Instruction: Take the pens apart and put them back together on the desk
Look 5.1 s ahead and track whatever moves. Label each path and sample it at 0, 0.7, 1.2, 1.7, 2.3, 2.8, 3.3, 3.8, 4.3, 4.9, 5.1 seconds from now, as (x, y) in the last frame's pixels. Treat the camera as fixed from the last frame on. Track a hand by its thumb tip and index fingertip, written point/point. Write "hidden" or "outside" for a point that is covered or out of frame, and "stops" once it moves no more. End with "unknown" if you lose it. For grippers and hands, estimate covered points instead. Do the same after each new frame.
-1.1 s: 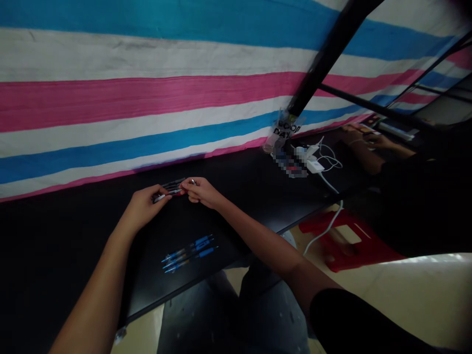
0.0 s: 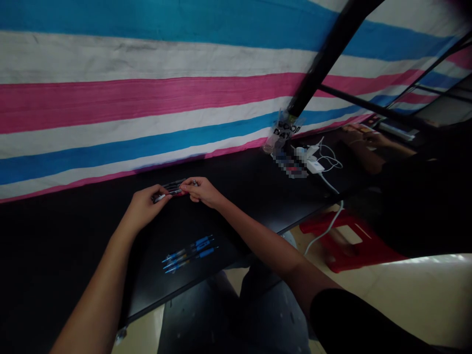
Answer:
white pen's grip section: (194, 184) (191, 186) (195, 177) (194, 178) (183, 186) (185, 186) (192, 177) (188, 180) (191, 180) (189, 187) (190, 188)
left hand: (171, 196)/(168, 196) (172, 195)/(170, 196) (172, 195)/(169, 194) (170, 196)/(169, 195) (171, 197)/(171, 198) (173, 199)/(172, 198) (167, 193)/(168, 193) (172, 194)/(171, 190) (165, 192)/(167, 191) (158, 192)/(162, 185) (159, 193)/(161, 186)
right hand: (179, 186)/(180, 187) (178, 189)/(180, 189) (188, 174)/(186, 179) (192, 171)/(190, 176) (186, 179)/(185, 182) (180, 188)/(182, 186) (187, 176)/(188, 176) (186, 179)/(187, 178) (185, 184)/(185, 181) (184, 191)/(188, 186) (186, 191)/(188, 188)

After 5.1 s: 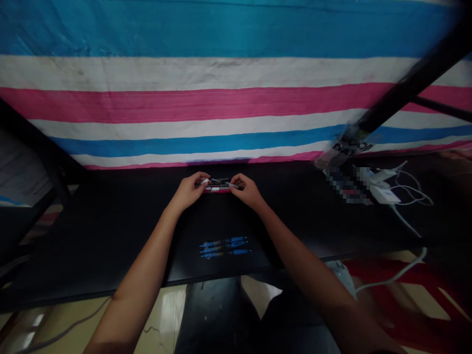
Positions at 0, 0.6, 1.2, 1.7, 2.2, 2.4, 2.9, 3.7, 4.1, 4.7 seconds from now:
white pen: (207, 181) (210, 183) (206, 183) (207, 182) (209, 185) (209, 185) (212, 185) (218, 187) (217, 188) (219, 192)
left hand: (208, 183)/(210, 178) (210, 185)/(213, 182) (212, 183)/(213, 181) (209, 183)/(212, 179) (209, 187)/(212, 183) (209, 187)/(212, 183) (208, 187)/(211, 184) (210, 189)/(214, 185) (211, 192)/(216, 188) (217, 195)/(221, 192)
right hand: (230, 187)/(232, 185) (231, 187)/(232, 185) (229, 186)/(229, 184) (231, 186)/(230, 184) (230, 188)/(230, 185) (230, 188)/(229, 186) (230, 188)/(230, 186) (228, 189)/(227, 187) (227, 190)/(225, 188) (224, 193)/(223, 191)

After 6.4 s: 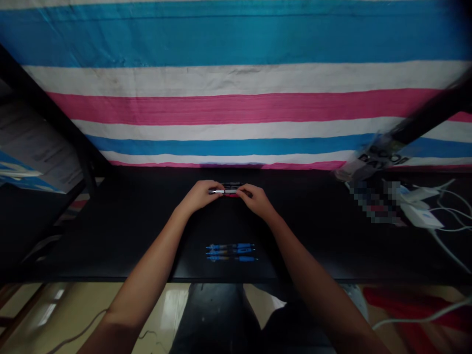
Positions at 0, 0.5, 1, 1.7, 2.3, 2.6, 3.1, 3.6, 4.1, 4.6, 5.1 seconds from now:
white pen: (226, 192) (227, 191) (226, 192) (226, 191) (228, 191) (221, 183) (208, 179) (202, 178) (203, 179) (208, 179) (226, 186)
left hand: (221, 194)/(225, 191) (221, 194)/(223, 191) (222, 194)/(224, 191) (223, 194)/(225, 191) (224, 193)/(224, 190) (203, 165)/(217, 176) (184, 168)/(203, 181) (176, 168)/(193, 178) (181, 168)/(194, 179) (185, 167)/(200, 179) (217, 185)/(216, 186)
right hand: (237, 192)/(236, 194) (239, 192)/(237, 191) (238, 193)/(236, 190) (238, 192)/(237, 195) (238, 192)/(236, 193) (237, 191)/(237, 193) (244, 186)/(243, 187) (251, 183)/(251, 183) (251, 184)/(250, 183) (244, 185)/(242, 183) (242, 189)/(240, 188)

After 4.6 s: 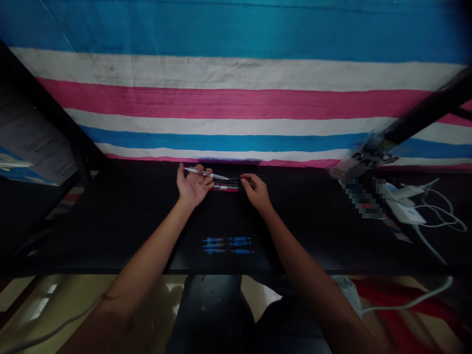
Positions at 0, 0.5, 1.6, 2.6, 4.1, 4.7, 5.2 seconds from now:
white pen: (206, 174) (223, 181) (222, 192) stops
blue pen: (226, 240) (226, 240) (226, 240) (226, 236) (231, 196) (227, 191) (225, 190)
left hand: (183, 161)/(199, 174) (215, 180)/(214, 181) (208, 194)/(206, 191) (209, 181)/(208, 183) (226, 194)/(226, 194) (223, 192)/(226, 194) (221, 194)/(221, 193)
right hand: (241, 180)/(239, 178) (239, 184)/(238, 183) (236, 194)/(235, 195) (235, 233)/(234, 236) (230, 201)/(230, 207) (227, 193)/(228, 188) (229, 193)/(231, 188)

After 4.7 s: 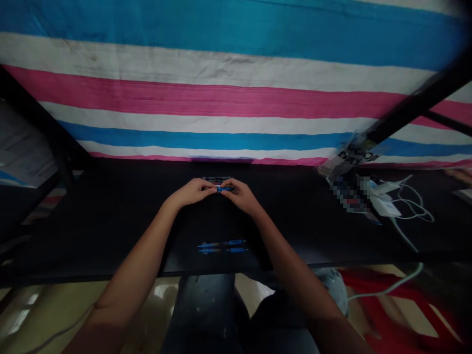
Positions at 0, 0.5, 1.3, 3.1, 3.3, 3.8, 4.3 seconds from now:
blue pen: (221, 190) (219, 188) (216, 186) (203, 192) (206, 200) (208, 198) (213, 197)
left hand: (217, 191)/(220, 193) (215, 193)/(215, 192) (212, 192)/(211, 192) (206, 197)/(206, 198) (204, 203)/(203, 205) (209, 203)/(206, 205) (215, 202)/(214, 202)
right hand: (221, 192)/(222, 187) (223, 191)/(225, 186) (229, 186)/(231, 183) unknown

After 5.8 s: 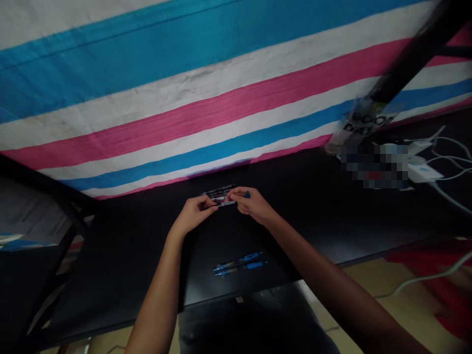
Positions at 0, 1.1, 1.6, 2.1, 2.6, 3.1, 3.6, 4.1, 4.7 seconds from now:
blue pen's grip section: (244, 195) (243, 194) (244, 194) (242, 195) (244, 194) (237, 192) (233, 194) (236, 193) (240, 188)
right hand: (230, 194)/(228, 196) (229, 195)/(227, 196) (229, 195)/(227, 196) (227, 198)/(226, 197) (240, 183)/(233, 188) (240, 183)/(235, 190) (236, 187)/(230, 192) (228, 195)/(224, 197) (231, 191)/(229, 190)

